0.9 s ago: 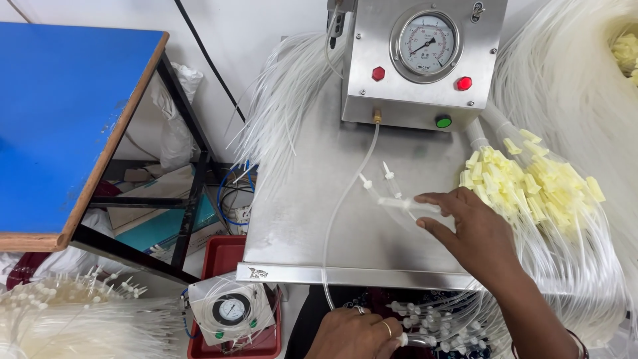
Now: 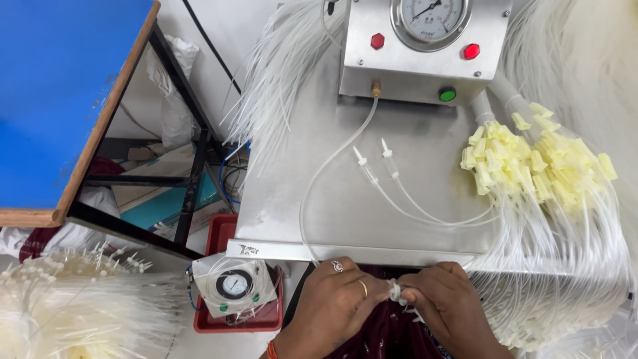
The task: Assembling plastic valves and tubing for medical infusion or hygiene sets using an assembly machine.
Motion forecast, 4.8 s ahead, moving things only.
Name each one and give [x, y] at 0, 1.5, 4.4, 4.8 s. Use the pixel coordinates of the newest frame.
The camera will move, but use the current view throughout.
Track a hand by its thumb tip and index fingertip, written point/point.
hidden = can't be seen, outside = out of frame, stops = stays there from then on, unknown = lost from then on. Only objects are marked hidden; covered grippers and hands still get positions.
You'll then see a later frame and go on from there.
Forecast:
translucent air hose: [315, 178] [328, 177] [345, 200] [306, 178]
clear infusion tube with white spike: [366, 168] [366, 168] [371, 201] [390, 280]
left hand: [387, 295]/[388, 289] [373, 320]/[367, 310] [379, 323]/[370, 319] [353, 285]/[351, 266]
right hand: [403, 291]/[401, 279] [398, 210]/[398, 199] [384, 213]/[392, 200] [403, 275]/[397, 256]

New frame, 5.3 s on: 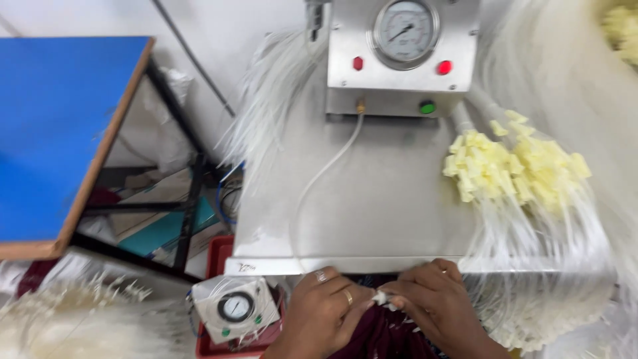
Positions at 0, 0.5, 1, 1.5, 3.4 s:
clear infusion tube with white spike: [383, 298] [386, 264] [393, 263] [392, 278] hidden
left hand: [369, 306]/[369, 299] [365, 269]/[363, 266] [365, 272]/[363, 270] [370, 275]/[367, 268] unknown
right hand: [397, 296]/[392, 287] [453, 271]/[445, 263] [444, 281]/[440, 263] [420, 283]/[412, 272] [547, 290]/[573, 277]

